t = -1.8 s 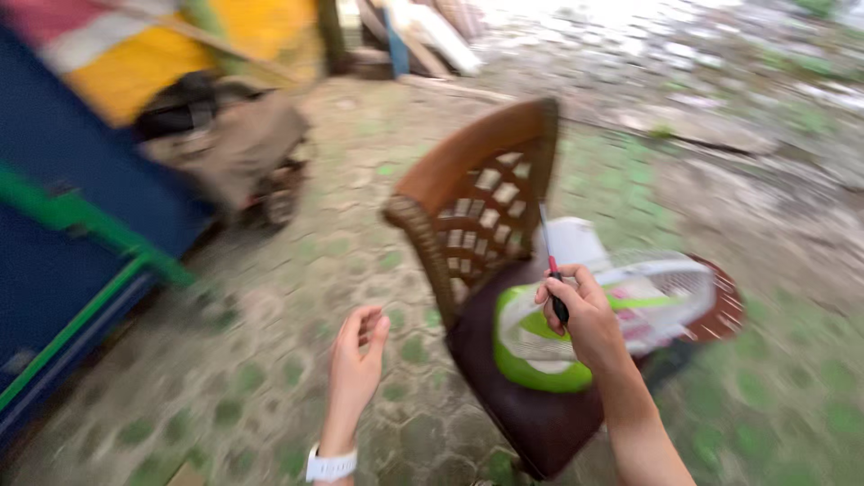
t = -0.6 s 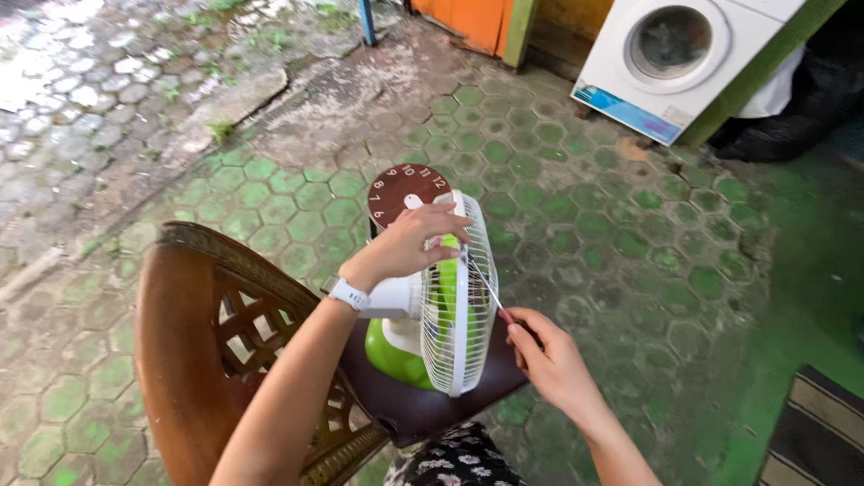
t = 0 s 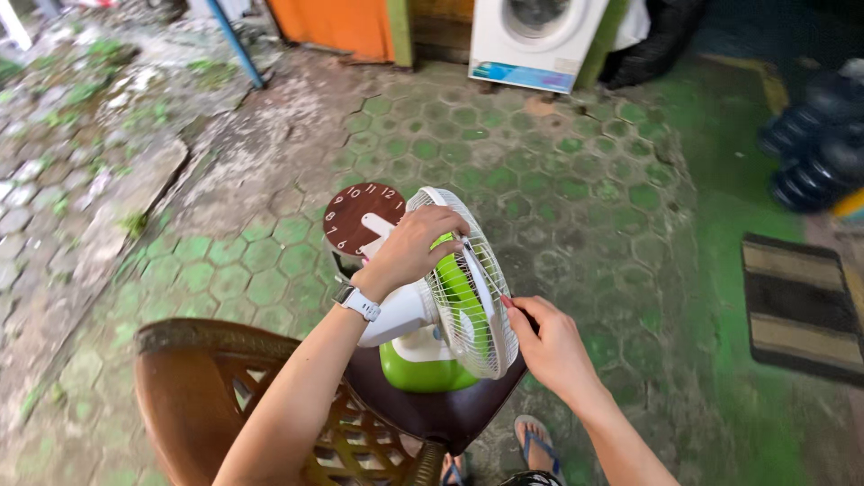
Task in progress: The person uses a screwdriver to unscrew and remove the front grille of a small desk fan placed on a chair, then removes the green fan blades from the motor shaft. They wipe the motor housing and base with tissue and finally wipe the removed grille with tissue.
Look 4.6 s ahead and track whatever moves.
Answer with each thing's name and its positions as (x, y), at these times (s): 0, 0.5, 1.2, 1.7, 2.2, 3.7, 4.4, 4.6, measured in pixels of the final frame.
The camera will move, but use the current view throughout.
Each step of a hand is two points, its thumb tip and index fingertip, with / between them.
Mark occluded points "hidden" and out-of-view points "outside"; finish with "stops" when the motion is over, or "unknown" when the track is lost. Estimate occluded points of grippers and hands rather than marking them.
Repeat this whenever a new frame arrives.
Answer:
left hand: (460, 248)/(462, 233) (464, 246)/(471, 234) (464, 249)/(470, 236) (465, 248)/(469, 236) (466, 254)/(470, 208) (463, 246)/(466, 222) stops
right hand: (511, 311)/(511, 302) (496, 313)/(501, 312) (513, 303)/(506, 324) (501, 325)/(512, 317) (501, 316)/(509, 316) (500, 324)/(514, 314) (502, 312)/(510, 315) (499, 316)/(512, 307)

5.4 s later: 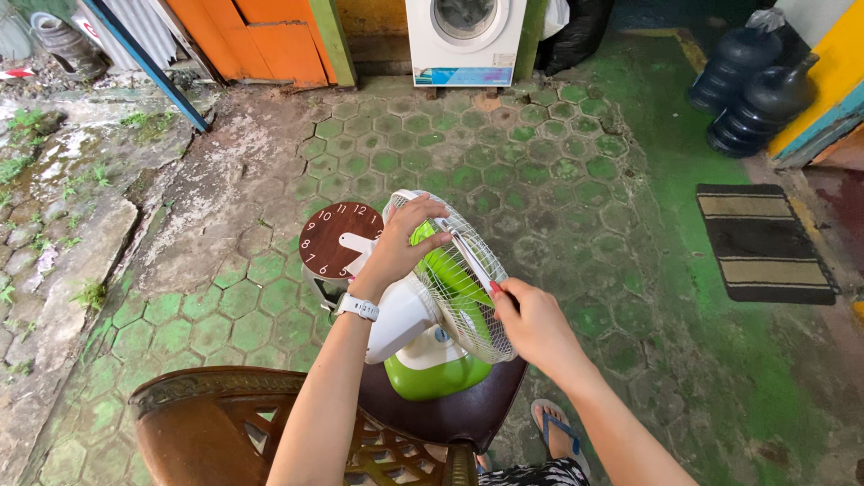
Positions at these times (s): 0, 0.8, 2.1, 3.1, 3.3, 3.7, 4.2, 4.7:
red and black screwdriver: (493, 285) (498, 281) (499, 281) (493, 283) (492, 283) (486, 292) (514, 253) (500, 247)
left hand: (449, 240)/(445, 219) (449, 238)/(445, 218) (449, 238)/(444, 218) (446, 237)/(441, 219) (446, 238)/(440, 218) (447, 238)/(441, 218) (449, 240)/(445, 220) (471, 250)/(442, 217)
right hand: (497, 294)/(498, 293) (506, 292)/(505, 293) (519, 301)/(521, 281) (507, 310)/(515, 298) (502, 297)/(507, 297) (489, 307)/(492, 303) (512, 279)/(502, 251) (490, 275)/(486, 245)

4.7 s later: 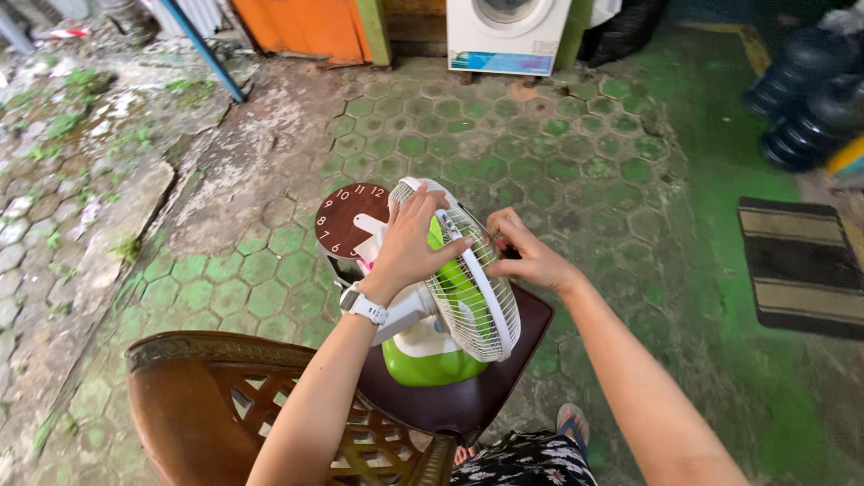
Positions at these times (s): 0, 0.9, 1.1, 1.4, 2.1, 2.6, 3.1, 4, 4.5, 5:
red and black screwdriver: (501, 244) (495, 278) (490, 285) (489, 284) (484, 288) (489, 288) (490, 284) (493, 274) (486, 243) (510, 232)
left hand: (469, 245)/(444, 208) (452, 254)/(446, 217) (448, 244)/(449, 224) (447, 239)/(450, 223) (449, 237)/(453, 221) (450, 235)/(453, 218) (447, 235)/(447, 206) (448, 236)/(452, 209) (459, 254)/(439, 214) (446, 258)/(424, 213)
right hand: (487, 272)/(488, 241) (506, 289)/(494, 285) (494, 294)/(485, 291) (493, 291)/(489, 283) (484, 289)/(488, 293) (490, 298)/(497, 299) (496, 297)/(497, 297) (488, 283)/(504, 284) (474, 260)/(472, 246) (499, 248)/(499, 237)

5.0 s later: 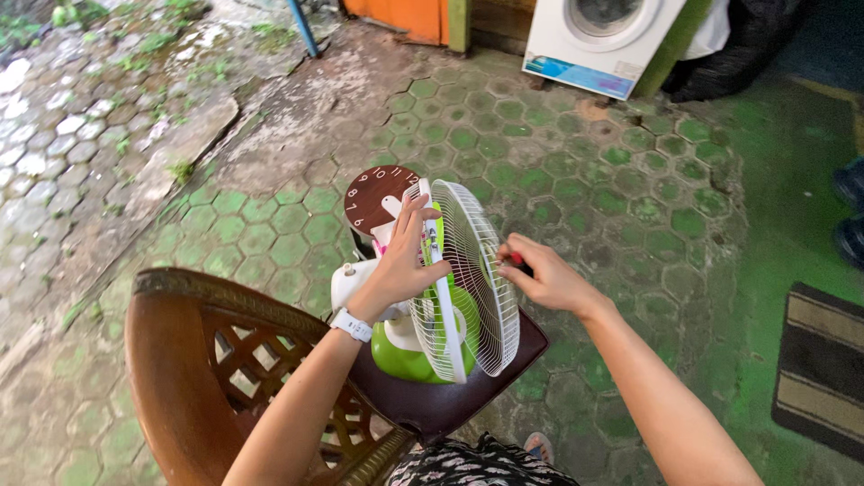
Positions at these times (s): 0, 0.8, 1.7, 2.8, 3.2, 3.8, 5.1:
red and black screwdriver: (516, 259) (813, 290) (857, 185) (566, 124) (477, 151) (440, 168) (399, 197)
white wire front fan grille: (482, 277) (671, 279) (710, 143) (526, 158) (434, 173) (392, 203) (391, 188)
left hand: (446, 267)/(436, 218) (581, 297)/(550, 266) (605, 162)/(597, 148) (506, 212)/(501, 212) (479, 231)/(477, 231) (458, 228)/(457, 231) (459, 248)/(455, 251)
right hand: (499, 272)/(504, 261) (773, 292)/(778, 285) (851, 174)/(820, 170) (561, 131)/(548, 141) (464, 161)/(464, 161) (431, 175)/(438, 174) (401, 198)/(401, 195)

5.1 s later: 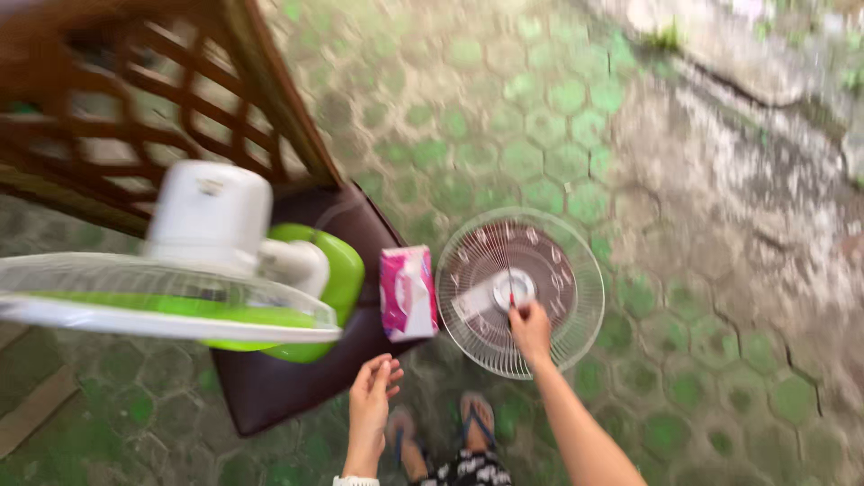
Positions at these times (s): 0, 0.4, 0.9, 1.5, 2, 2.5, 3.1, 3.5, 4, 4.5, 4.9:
white plastic rim ring: (162, 319) (162, 319) (162, 319) (162, 319) (108, 297) (157, 299) (141, 378) outside (507, 460) (521, 312) (515, 296)
left hand: (384, 365)/(391, 358) (258, 378)/(270, 366) outside/(30, 470) (46, 340)/(64, 327) (42, 292)/(32, 262) (99, 280)/(89, 264) (52, 378)/(45, 351) (143, 412)/(173, 356) (348, 424)/(367, 371) (452, 326)/(449, 320) (446, 327)/(439, 311)
right hand: (509, 303)/(517, 305) (377, 373)/(379, 376) (223, 330)/(225, 331) (285, 300)/(274, 308) (111, 330)/(91, 289) (166, 307)/(146, 291) (203, 392)/(204, 371) outside outside (558, 385)/(557, 392) (528, 366)/(523, 372)

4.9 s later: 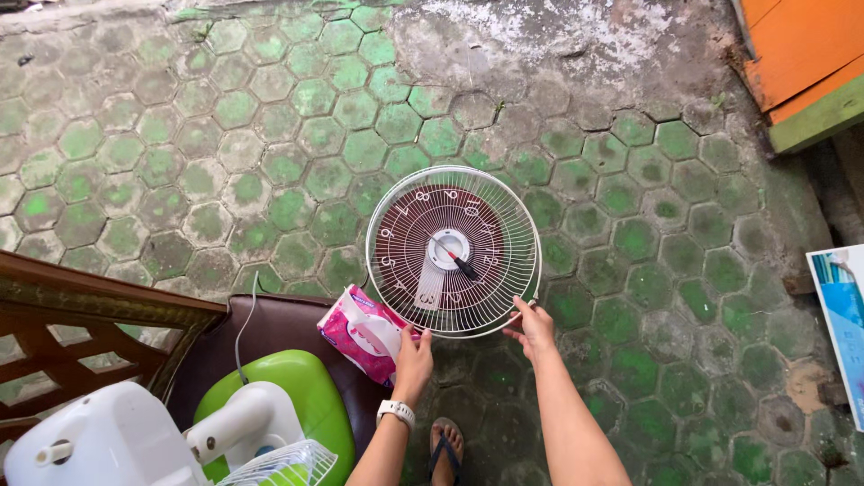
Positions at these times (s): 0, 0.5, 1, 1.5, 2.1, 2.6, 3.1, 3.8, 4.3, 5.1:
green fan blade cap: outside outside outside outside outside outside outside outside (258, 455) (290, 452)
left hand: (428, 327)/(412, 321) (434, 319)/(422, 315) (405, 450)/(413, 429) outside outside outside outside outside outside outside
right hand: (512, 292)/(514, 300) (522, 282)/(548, 294) (456, 349)/(449, 343) outside (224, 484)/outside (248, 474)/outside (232, 478)/(262, 451) outside/(261, 458) (276, 436)/(282, 444) (311, 460)/(303, 456)

